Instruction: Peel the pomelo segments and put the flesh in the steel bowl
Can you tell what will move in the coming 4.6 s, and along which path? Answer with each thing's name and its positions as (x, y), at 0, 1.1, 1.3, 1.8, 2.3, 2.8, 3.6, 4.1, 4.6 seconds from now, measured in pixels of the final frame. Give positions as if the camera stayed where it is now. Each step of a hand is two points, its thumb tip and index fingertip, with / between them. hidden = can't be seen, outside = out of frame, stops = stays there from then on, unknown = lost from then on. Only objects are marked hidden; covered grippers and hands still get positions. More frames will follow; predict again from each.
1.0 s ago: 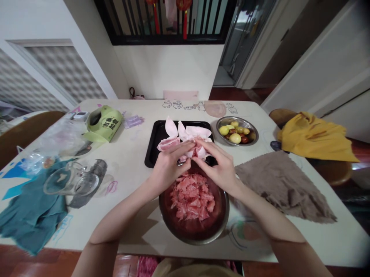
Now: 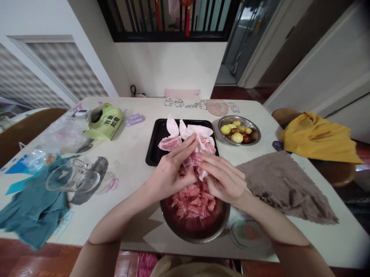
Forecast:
pink pomelo segment: (195, 162) (197, 148) (196, 149) (195, 149) (195, 153) (195, 159) (197, 151) (196, 153) (194, 161)
left hand: (190, 169)/(204, 141) (187, 166)/(197, 134) (194, 163)/(196, 132) (187, 153)/(193, 139) (175, 155)/(184, 144) (174, 159)/(186, 153) (189, 150)/(194, 133) (190, 159)/(205, 150) (185, 160)/(201, 160)
right hand: (209, 172)/(196, 161) (215, 167)/(208, 161) (211, 168)/(205, 159) (210, 158)/(201, 146) (212, 155)/(210, 148) (212, 160)/(209, 154) (199, 157)/(198, 141) (203, 157)/(198, 155) (202, 161)/(200, 162)

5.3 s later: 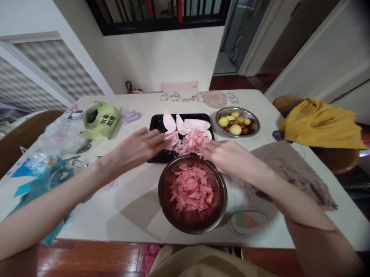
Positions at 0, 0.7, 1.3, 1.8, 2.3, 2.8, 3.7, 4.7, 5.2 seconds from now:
pink pomelo segment: (202, 150) (199, 140) (196, 137) (191, 132) (184, 128) (185, 131) (185, 132) (189, 137) (191, 139)
narrow strip of pomelo segment: hidden (172, 154) (183, 152) stops
left hand: (157, 147)/(175, 144) (172, 149)/(172, 150) (196, 146)/(199, 127) (192, 138)/(190, 119) (184, 132)/(180, 127) (188, 138)/(182, 130) (188, 139)/(185, 121) (183, 142)/(195, 126) (185, 143)/(196, 129)
right hand: (210, 155)/(205, 157) (195, 142)/(196, 146) (189, 132)/(187, 132) (191, 132)/(185, 121) (199, 128)/(193, 127) (197, 132)/(192, 129) (196, 130)/(192, 122) (194, 137)/(188, 136) (195, 135)/(191, 135)

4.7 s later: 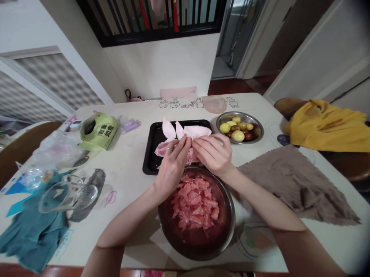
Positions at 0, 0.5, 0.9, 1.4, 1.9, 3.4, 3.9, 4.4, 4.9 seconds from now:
left hand: (183, 154)/(195, 137) (185, 155)/(196, 140) (186, 151)/(193, 137) (186, 156)/(194, 146) (186, 157)/(195, 150) (189, 156)/(196, 141) (186, 154)/(188, 139) (187, 150)/(187, 136) (184, 151)/(188, 141)
right hand: (195, 149)/(188, 147) (195, 147)/(192, 147) (195, 144)/(191, 143) (194, 148)/(190, 147) (193, 149)/(191, 150) (203, 141)/(199, 141) (201, 133)/(199, 137) (200, 139)/(196, 138) (200, 145)/(197, 145)

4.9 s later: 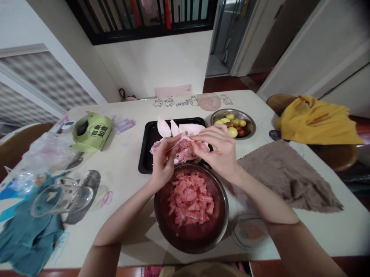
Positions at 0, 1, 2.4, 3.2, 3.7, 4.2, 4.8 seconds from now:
pink pomelo segment: (182, 146) (182, 149) (182, 145) (178, 149) (175, 148) (175, 151) (172, 150)
left hand: (178, 148)/(181, 139) (177, 151)/(185, 147) (184, 148)/(180, 138) (180, 152)/(174, 145) (179, 152)/(171, 144) stops
right hand: (192, 142)/(190, 142) (193, 144)/(190, 141) (198, 142)/(194, 145) (211, 151)/(207, 149) (207, 160)/(208, 160) (205, 159)/(206, 162) (200, 186)/(203, 191)

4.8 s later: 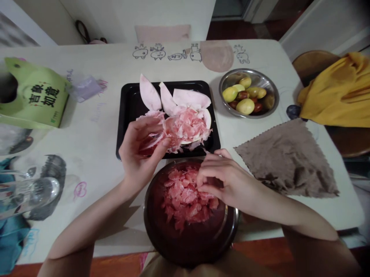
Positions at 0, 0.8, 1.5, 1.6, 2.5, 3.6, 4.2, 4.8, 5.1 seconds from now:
pink pomelo segment: (161, 138) (167, 134) (165, 134) (164, 132) (174, 127) (162, 119) (175, 132) (183, 129) (186, 129)
left hand: (171, 141)/(158, 124) (185, 146)/(170, 127) (175, 135)/(169, 122) (176, 134)/(166, 117) (182, 144)/(176, 115) (172, 136)/(155, 111) (180, 146)/(173, 120) (179, 148)/(181, 119) (180, 150)/(184, 122)
right hand: (199, 183)/(204, 191) (199, 131)/(179, 120) (176, 140)/(173, 142) (181, 136)/(176, 139) (179, 137)/(175, 135) (196, 126)/(185, 129) (176, 138)/(177, 138) (184, 136)/(183, 141) (183, 137)/(182, 141)

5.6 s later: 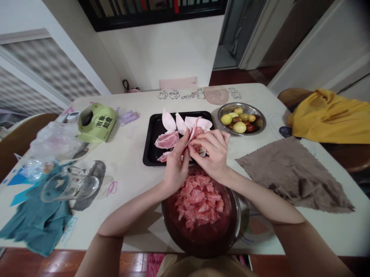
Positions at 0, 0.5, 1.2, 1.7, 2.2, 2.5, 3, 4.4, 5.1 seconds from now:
pink pomelo segment: (194, 135) (186, 131) (193, 139) (193, 139) (182, 130) (185, 131) (186, 132) (179, 127) (180, 127)
left hand: (190, 150)/(192, 131) (183, 141)/(182, 126) (188, 146)/(191, 132) (187, 148)/(191, 131) (175, 136)/(177, 122) (177, 137)/(180, 123) (180, 139)/(183, 125) (173, 133)/(174, 119) (173, 134)/(174, 119)
right hand: (190, 143)/(190, 146) (198, 135)/(196, 137) (191, 141)/(190, 143) (190, 142)/(191, 143) (200, 135)/(193, 137) (196, 135)/(193, 135) (194, 136)/(193, 138) (189, 143)/(185, 141) (187, 164)/(184, 165)

